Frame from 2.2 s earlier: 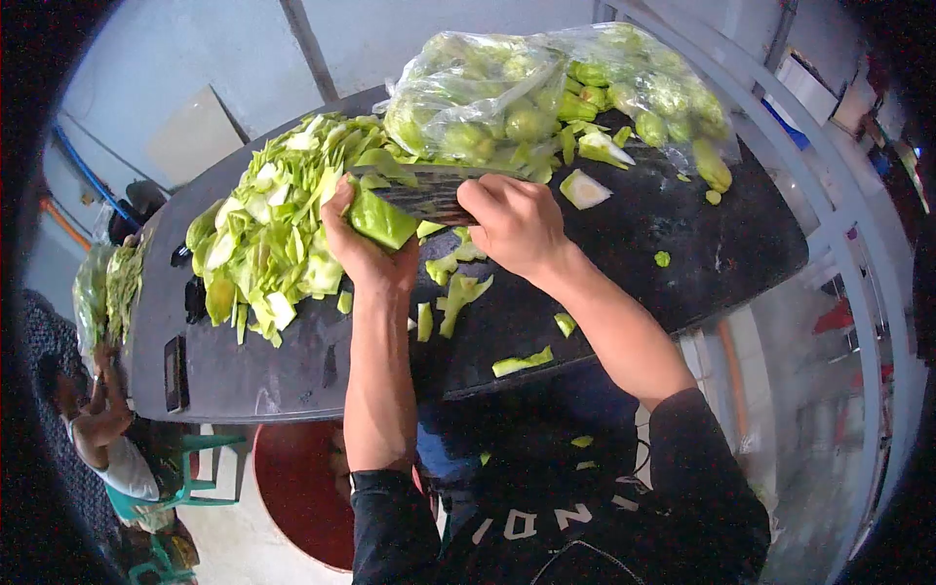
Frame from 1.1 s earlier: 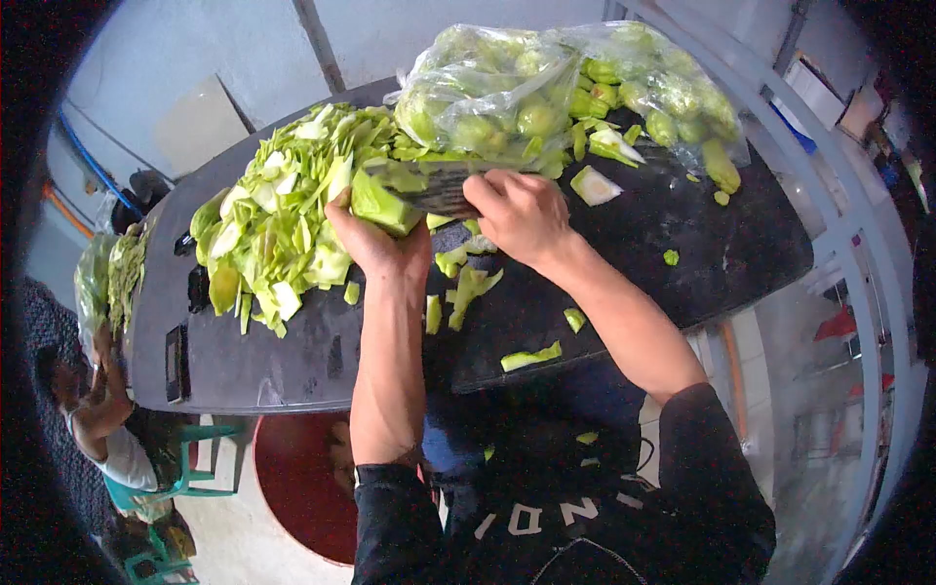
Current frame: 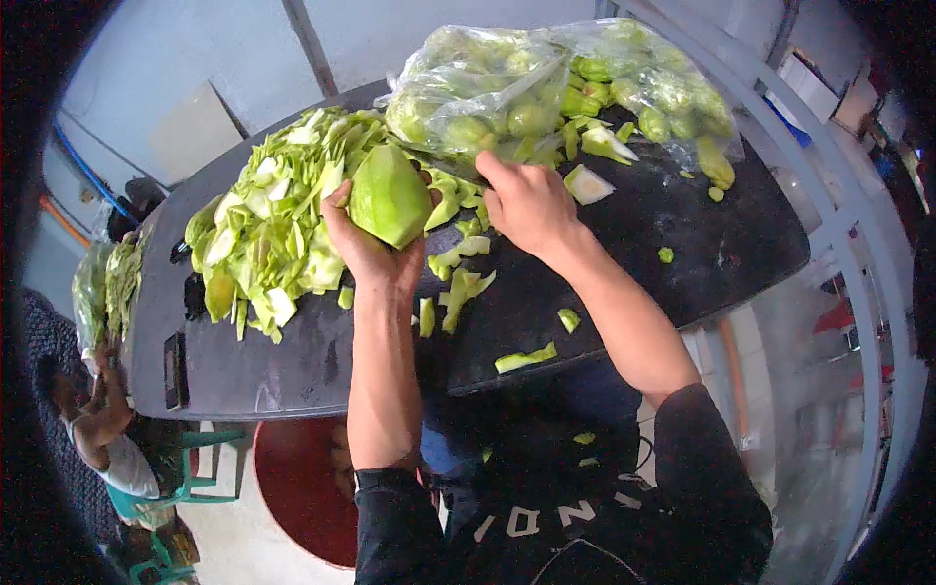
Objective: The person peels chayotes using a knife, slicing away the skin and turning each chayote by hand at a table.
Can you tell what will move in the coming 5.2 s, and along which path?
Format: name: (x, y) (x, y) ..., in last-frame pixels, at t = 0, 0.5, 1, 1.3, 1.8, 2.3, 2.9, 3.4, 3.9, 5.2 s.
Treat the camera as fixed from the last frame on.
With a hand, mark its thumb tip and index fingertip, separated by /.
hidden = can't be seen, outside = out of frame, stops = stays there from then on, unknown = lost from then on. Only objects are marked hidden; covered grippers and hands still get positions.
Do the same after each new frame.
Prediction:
green chayote: (390, 195) (381, 193) (368, 197) (377, 196) (374, 196) (355, 203) (361, 207) (362, 195) (358, 198) (363, 204)
wide-bladed knife with wooden handle: (450, 167) (407, 227) (424, 190) (436, 174) (437, 176) (412, 205) (415, 202) (437, 175) (399, 238) (426, 176)
left hand: (340, 185)/(380, 152) (337, 189)/(374, 170) (324, 187)/(354, 162) (331, 181)/(365, 156) (329, 186)/(363, 157) (314, 196)/(349, 165) (310, 194)/(346, 161) (314, 188)/(352, 155) (313, 204)/(360, 178) (315, 191)/(360, 161)
right hand: (492, 189)/(493, 176) (443, 232)/(445, 224) (473, 205)/(471, 198) (477, 192)/(476, 187) (472, 197)/(475, 188) (448, 220)/(448, 214) (463, 210)/(460, 207) (478, 198)/(480, 184) (435, 241)/(436, 236) (472, 202)/(475, 187)

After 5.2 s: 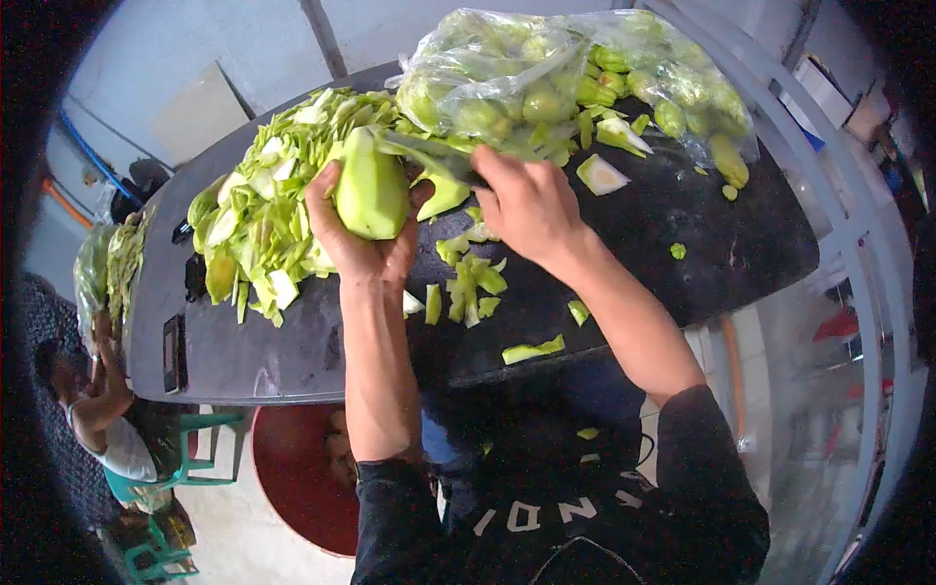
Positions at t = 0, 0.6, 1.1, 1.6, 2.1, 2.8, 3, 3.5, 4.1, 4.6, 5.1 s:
green chayote: (371, 184) (358, 180) (352, 179) (345, 184) (335, 186) (346, 185) (348, 186) (365, 192) (356, 176) (354, 178) (342, 182)
wide-bladed knife with wooden handle: (439, 158) (411, 218) (409, 214) (415, 203) (420, 194) (431, 192) (431, 176) (426, 177) (439, 154) (410, 217) (420, 199)
left hand: (322, 169)/(370, 140) (310, 179)/(355, 157) (307, 186)/(349, 159) (300, 181)/(349, 153) (291, 182)/(332, 149) (294, 172)/(346, 142) (293, 174)/(341, 142) (309, 173)/(357, 133) (304, 163)/(348, 136) (306, 186)/(359, 155) (294, 180)/(342, 148)
right hand: (486, 187)/(489, 171) (450, 224)/(446, 216) (449, 220)/(447, 213) (455, 214)/(456, 207) (464, 205)/(463, 200) (476, 207)/(470, 203) (482, 195)/(475, 191) (477, 195)/(470, 183) (486, 183)/(484, 167) (449, 224)/(446, 217) (466, 207)/(462, 203)

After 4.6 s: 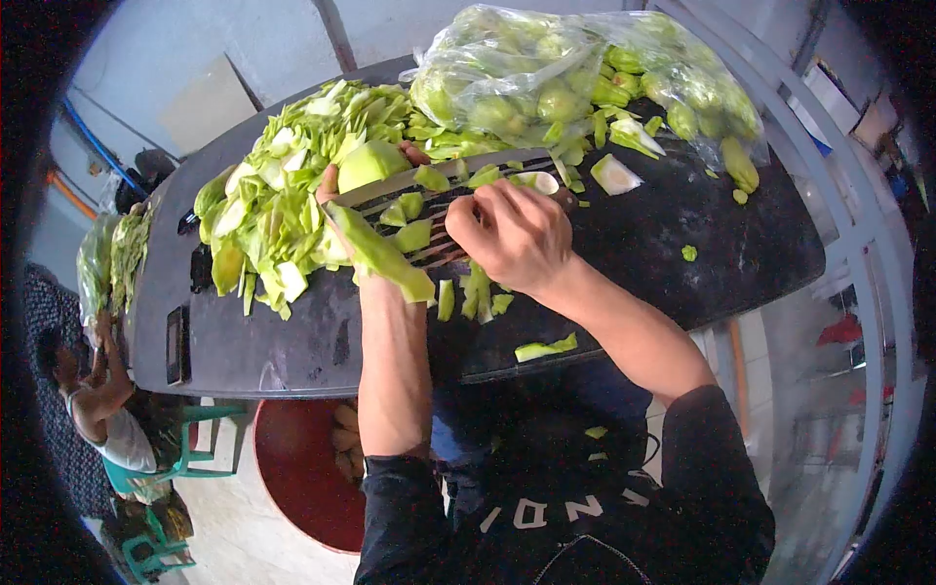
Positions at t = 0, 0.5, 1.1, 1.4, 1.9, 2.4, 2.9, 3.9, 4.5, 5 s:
wide-bladed knife with wooden handle: (429, 211) (439, 193) (450, 165) (471, 140) (426, 206) (443, 186) (449, 178) (481, 141) (435, 195) (453, 161)
left hand: (322, 176)/(377, 147) (310, 169)/(361, 138) (321, 163)/(363, 130) (332, 163)/(379, 125) (325, 171)/(368, 141) (310, 175)/(351, 137) (316, 164)/(360, 129) (344, 155)/(391, 126) (341, 159)/(380, 138) (343, 154)/(373, 139)
right hand: (468, 219)/(466, 212) (486, 203)/(482, 199) (503, 184)/(496, 175) (511, 172)/(513, 157) (472, 213)/(472, 208) (490, 198)/(490, 196) (497, 188)/(495, 189) (518, 164)/(519, 149) (479, 203)/(480, 199) (505, 183)/(502, 174)

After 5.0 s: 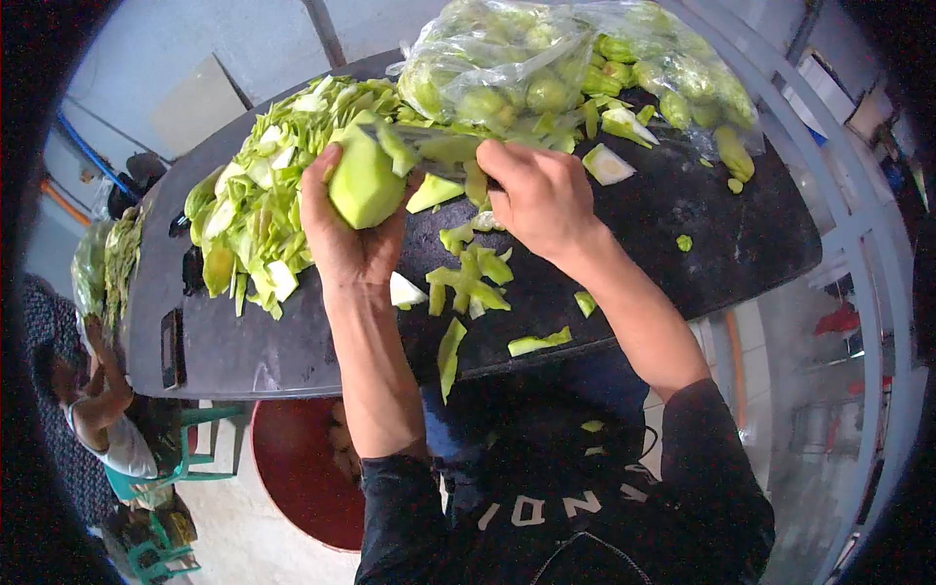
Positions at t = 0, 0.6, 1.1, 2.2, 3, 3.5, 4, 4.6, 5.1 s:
green chayote: (367, 175) (365, 155) (363, 173) (362, 162) (394, 176) (353, 172) (350, 173) (391, 187) (386, 200)
wide-bladed knife with wooden handle: (439, 154) (422, 186) (434, 169) (418, 188) (469, 124) (412, 204) (417, 186) (456, 137) (451, 137)
left hand: (326, 150)/(357, 134) (322, 159)/(354, 138) (319, 152)/(350, 132) (320, 168)/(355, 140) (347, 140)/(406, 128) (308, 171)/(351, 149) (304, 166)/(348, 134) (325, 153)/(394, 122) (325, 166)/(410, 141)
right hand: (494, 175)/(489, 166) (468, 193)/(467, 189) (484, 179)/(484, 176) (461, 198)/(467, 196) (498, 151)/(506, 141) (459, 205)/(461, 202) (467, 198)/(469, 194) (496, 170)/(500, 160) (494, 165)/(497, 154)

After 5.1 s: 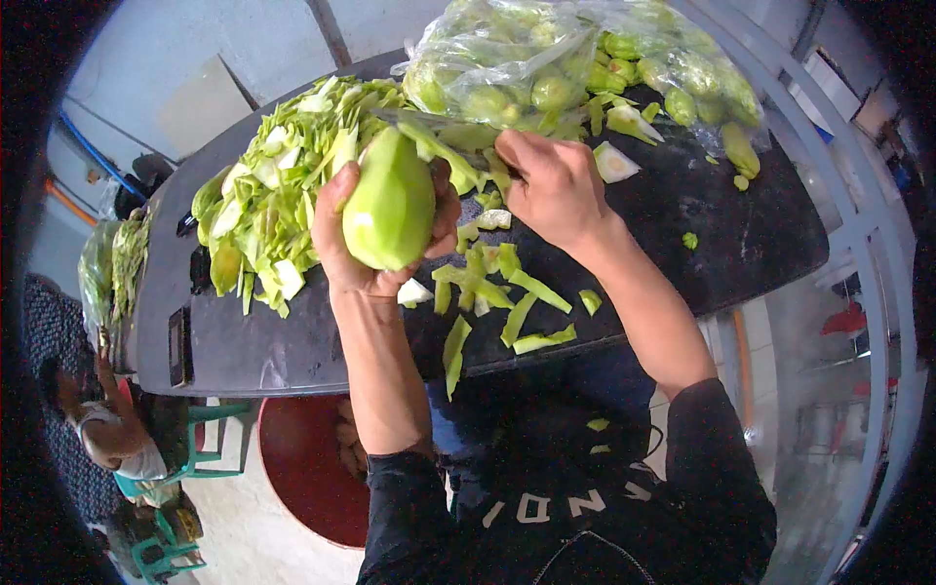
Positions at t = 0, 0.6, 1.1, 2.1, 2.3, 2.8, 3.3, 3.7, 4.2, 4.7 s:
green chayote: (389, 199) (391, 186) (388, 172) (383, 146) (351, 102) (394, 107) (401, 118) (407, 122) (425, 125) (453, 154)
wide-bladed knife with wooden handle: (453, 136) (515, 112) (516, 103) (559, 49) (516, 32) (442, 82) (439, 101) (443, 107) (454, 106) (486, 125)
left hand: (328, 166)/(412, 141) (390, 154)/(384, 151) (488, 166)/(522, 107) (367, 115)/(385, 118) (321, 78)/(344, 75) (358, 79)/(383, 68) (358, 93)/(387, 80) (367, 95)/(392, 83) (378, 99)/(399, 89) (477, 143)/(470, 125)
right hand: (496, 163)/(499, 152) (542, 133)/(545, 114) (539, 147)/(546, 125) (570, 95)/(585, 83) (531, 60)/(553, 61) (466, 123)/(483, 115) (458, 144)/(475, 136) (460, 146)/(481, 141) (465, 140)/(483, 136) (502, 123)/(519, 144)

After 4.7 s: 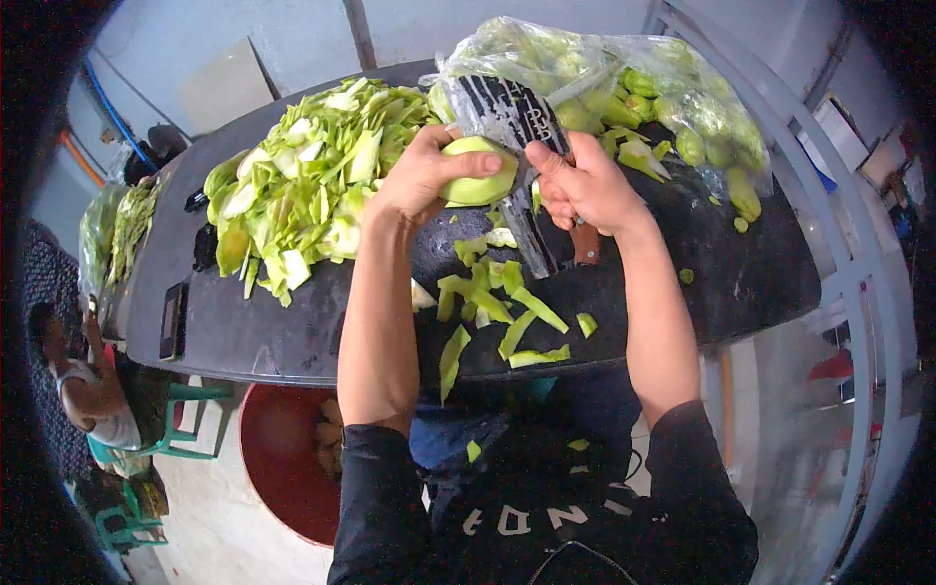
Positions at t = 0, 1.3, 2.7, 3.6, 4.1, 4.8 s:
green chayote: (477, 170) (500, 163) (481, 158) (431, 135) (430, 130) (457, 131)
wide-bladed knife with wooden handle: (512, 146) (498, 154) (559, 136) (506, 155) (505, 161) (516, 147)
peeled chayote half: hidden hidden (527, 154) (535, 196) stops
left hand: (501, 162)/(495, 144) (499, 126)/(503, 134) (467, 144)/(470, 136) (395, 125)/(420, 102) (386, 113)/(421, 92) (419, 96)/(456, 85)
right hand: (527, 146)/(539, 168) (481, 194)/(495, 159) (538, 150)/(557, 139) (527, 144)/(532, 164) (524, 145)/(531, 169) (531, 135)/(538, 162)

